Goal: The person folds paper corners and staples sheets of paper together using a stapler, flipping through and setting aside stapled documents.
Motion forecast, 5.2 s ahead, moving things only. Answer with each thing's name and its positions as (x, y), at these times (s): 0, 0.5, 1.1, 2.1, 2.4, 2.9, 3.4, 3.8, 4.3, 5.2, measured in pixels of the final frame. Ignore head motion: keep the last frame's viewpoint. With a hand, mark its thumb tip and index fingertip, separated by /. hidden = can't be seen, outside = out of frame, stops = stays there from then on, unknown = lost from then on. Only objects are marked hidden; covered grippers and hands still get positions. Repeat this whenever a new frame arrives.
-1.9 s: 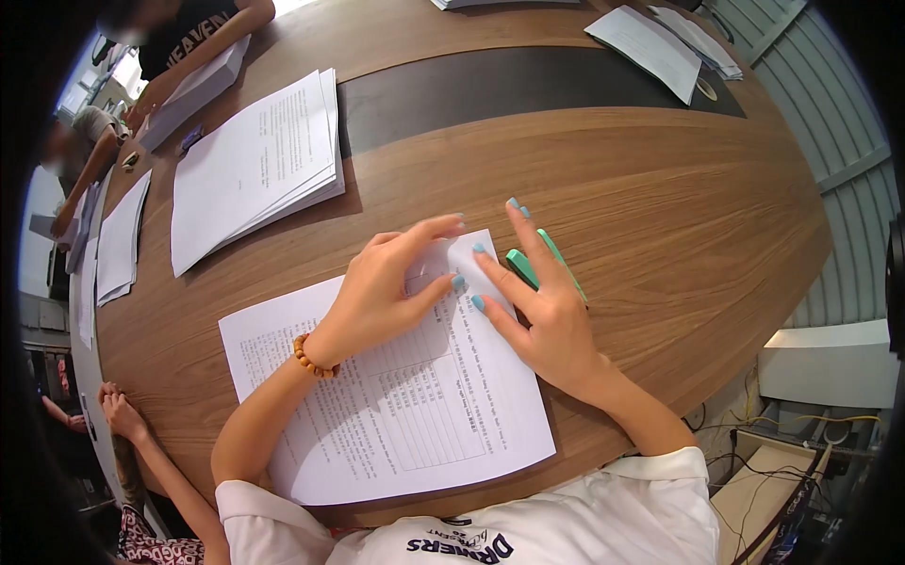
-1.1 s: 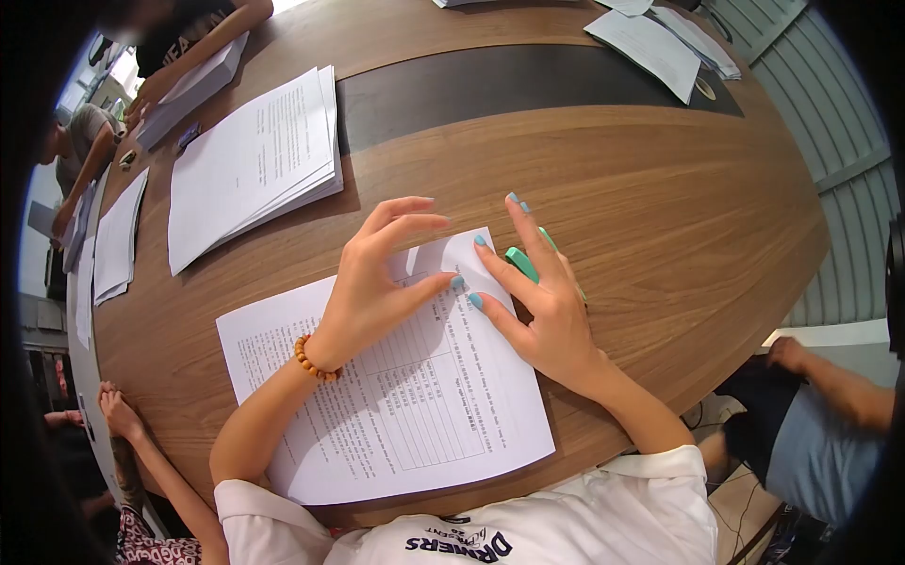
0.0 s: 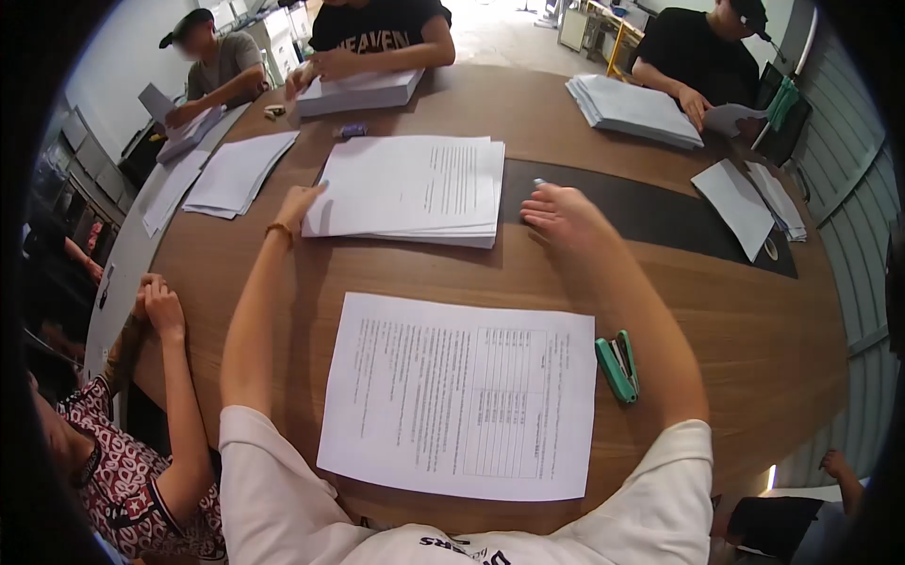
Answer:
thick stack of stapled documents: (407, 189) (521, 204) (503, 210) stops
left hand: (327, 185)/(323, 197) (445, 210)/(417, 211) (415, 215)/(405, 216) (567, 348)/(572, 314) (562, 348)/(564, 313) (558, 346)/(563, 313) (552, 350)/(545, 340) (556, 347)/(554, 329) (552, 351)/(545, 335) (547, 348)/(550, 335)
right hand: (536, 179)/(532, 196) (596, 226)/(591, 220) (576, 229)/(578, 219) (581, 363)/(589, 337) (586, 364)/(592, 341) (582, 358)/(590, 340) (571, 368)/(600, 323) (576, 365)/(585, 334) stops

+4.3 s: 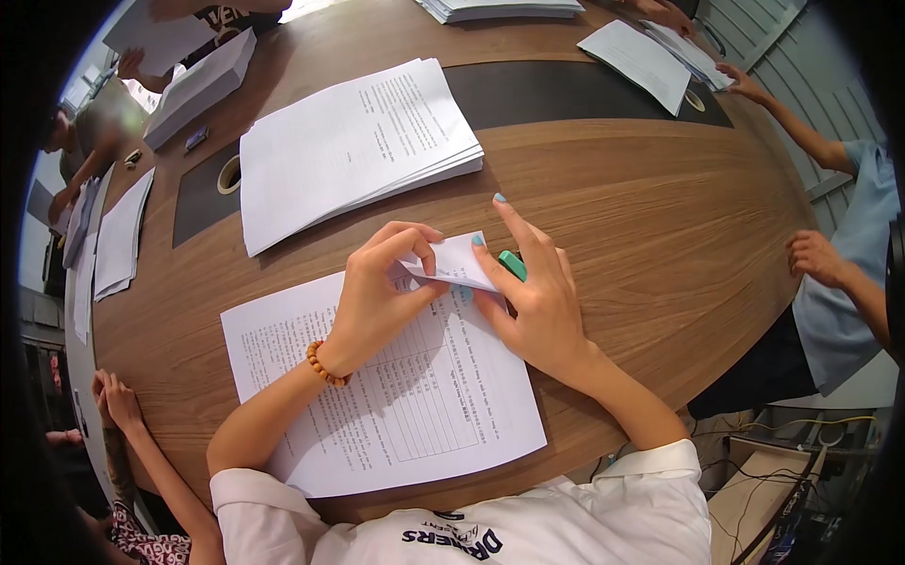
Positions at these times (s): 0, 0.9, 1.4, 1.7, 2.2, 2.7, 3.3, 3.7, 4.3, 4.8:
green stapler: (513, 264) (513, 264) (513, 264) (513, 264) (513, 264) (513, 264) (513, 264) (513, 264) (513, 264) (556, 248)
left hand: (440, 291)/(420, 277) (431, 290)/(426, 275) (440, 288)/(434, 263) (438, 288)/(435, 273) (439, 288)/(432, 267) (440, 285)/(433, 260) (437, 273)/(451, 223) (433, 260)/(456, 226) stops
right hand: (478, 296)/(480, 249) (476, 301)/(480, 253) (477, 291)/(485, 246) (480, 298)/(479, 250) (477, 294)/(486, 245) (477, 294)/(474, 252) (491, 268)/(487, 229) (489, 268)/(485, 231) (501, 251)/(497, 215) (549, 240)/(547, 231)

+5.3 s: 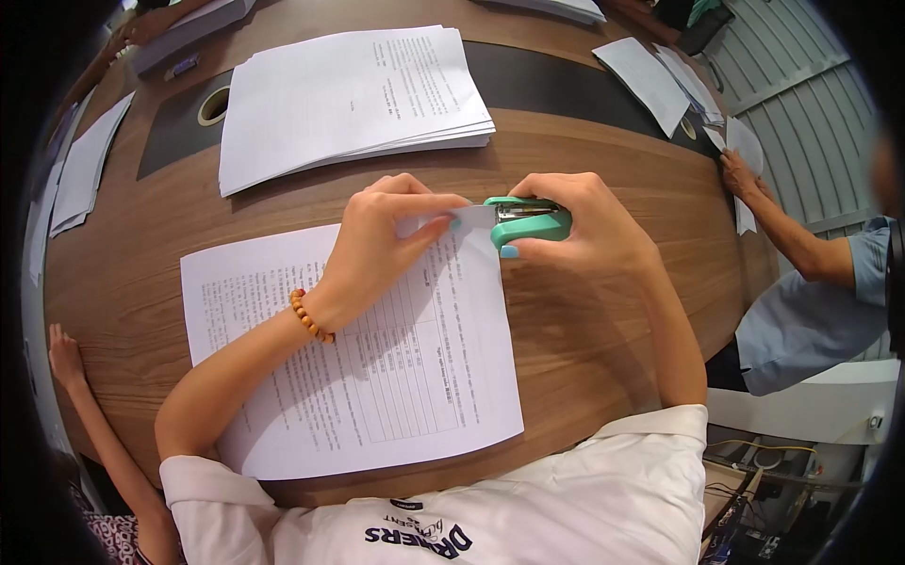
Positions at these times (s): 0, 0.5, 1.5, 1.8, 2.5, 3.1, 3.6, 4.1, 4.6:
green stapler: (529, 222) (517, 219) (591, 197) (599, 204) (597, 206) (597, 206) (596, 207) (568, 206) (554, 213)
set of printed sheets: (361, 346) (358, 344) (359, 344) (365, 339) (293, 70) (379, 67) (361, 82) (362, 86) (362, 96)
left hand: (441, 228)/(463, 202) (437, 228)/(463, 205) (442, 225)/(453, 197) (363, 246)/(358, 234) outside (353, 117)/(366, 108) (354, 134)/(360, 131) (364, 140)/(361, 139) (426, 221)/(443, 197)
right hand: (520, 249)/(516, 208) (502, 246)/(509, 213) (623, 168)/(563, 185) (627, 184)/(569, 188) (623, 185)/(569, 187) (621, 185)/(570, 189) (619, 186)/(568, 189) (542, 211)/(555, 191) (541, 208)/(569, 183)

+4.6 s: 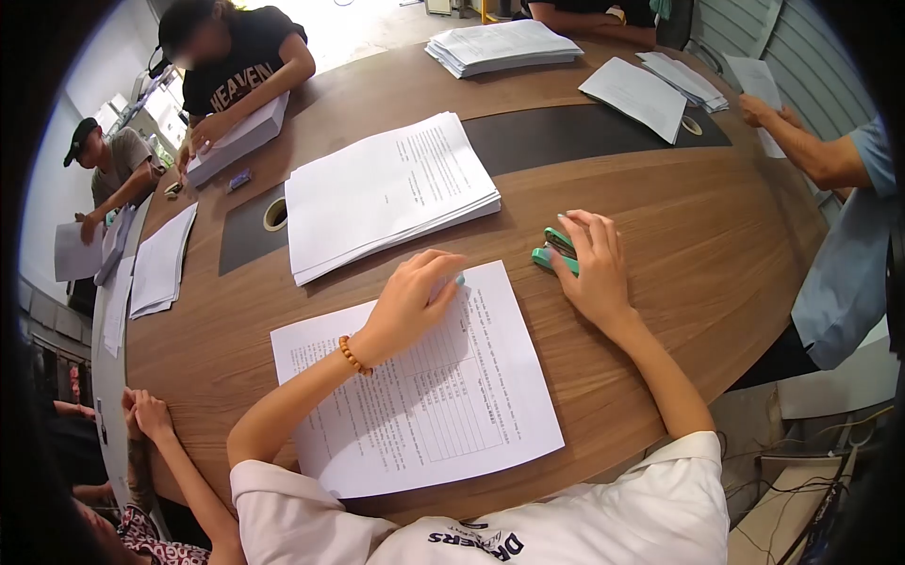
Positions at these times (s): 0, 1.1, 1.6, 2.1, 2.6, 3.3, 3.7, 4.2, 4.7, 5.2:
left hand: (453, 283)/(464, 262) (464, 290)/(477, 266) (459, 295)/(464, 279) (455, 295)/(464, 282) (458, 292)/(464, 279) (457, 297)/(463, 283) (454, 297)/(465, 287) (459, 295)/(467, 285) (457, 295)/(469, 268) (453, 296)/(479, 259)
right hand: (548, 252)/(565, 223) (500, 313)/(495, 276) (501, 312)/(501, 273) (503, 314)/(505, 271) (504, 309)/(503, 269) (506, 308)/(508, 268) (507, 308)/(506, 276) (506, 303)/(505, 278) (513, 289)/(511, 257) (512, 284)/(513, 264)

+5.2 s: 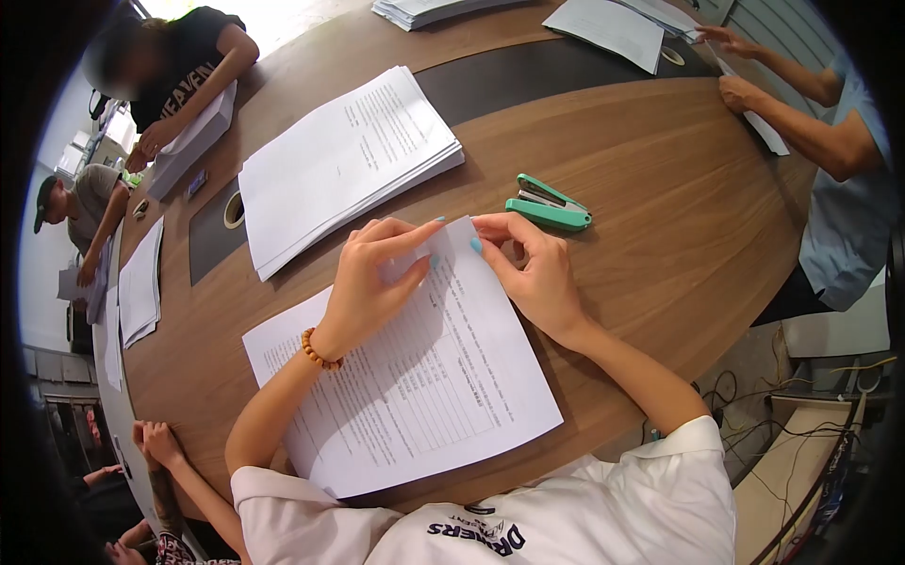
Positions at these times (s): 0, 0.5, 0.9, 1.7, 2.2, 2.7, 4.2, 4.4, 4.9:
green stapler: (549, 206) (528, 211) (538, 200) (494, 233) (522, 226) (586, 194) (564, 197) (552, 207) (562, 213)
set of printed sheets: (406, 364) (404, 366) (402, 368) (400, 372) (399, 368) (358, 341) (341, 153) (341, 161) (341, 161)
left hand: (417, 268)/(440, 223) (420, 249)/(436, 223) (416, 250)/(433, 224) (427, 252)/(438, 235) (425, 250)/(429, 218) (291, 286)/(293, 284) (354, 203)/(361, 187) (368, 200)/(372, 189) (420, 255)/(432, 233)
right hand: (482, 247)/(480, 223) (508, 218)/(518, 177) (533, 227)/(527, 192) (486, 259)/(508, 231) (513, 263)/(518, 236) (585, 184)/(567, 190) (548, 211)/(561, 180) (541, 225)/(557, 185) (494, 288)/(485, 252)

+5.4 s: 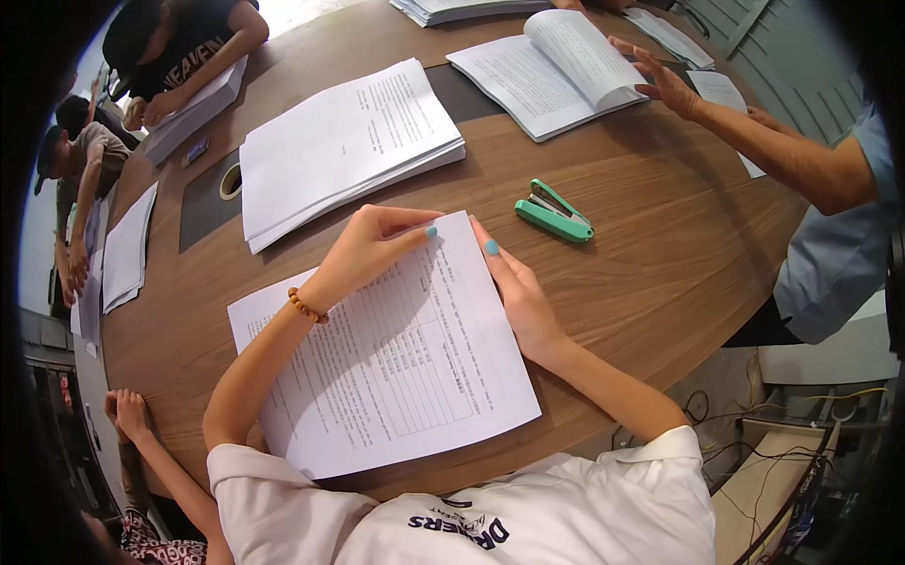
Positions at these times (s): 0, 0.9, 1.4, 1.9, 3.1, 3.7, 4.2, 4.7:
green stapler: (554, 213) (554, 213) (554, 213) (554, 213) (554, 213) (554, 213) (554, 68) (554, 128)
right hand: (486, 245)/(465, 228) (479, 242)/(462, 221) (479, 241)/(462, 220) (479, 242)/(463, 218) (476, 247)/(465, 218) (476, 247)/(463, 219) (555, 77)/(576, 55) (563, 148)/(569, 117)

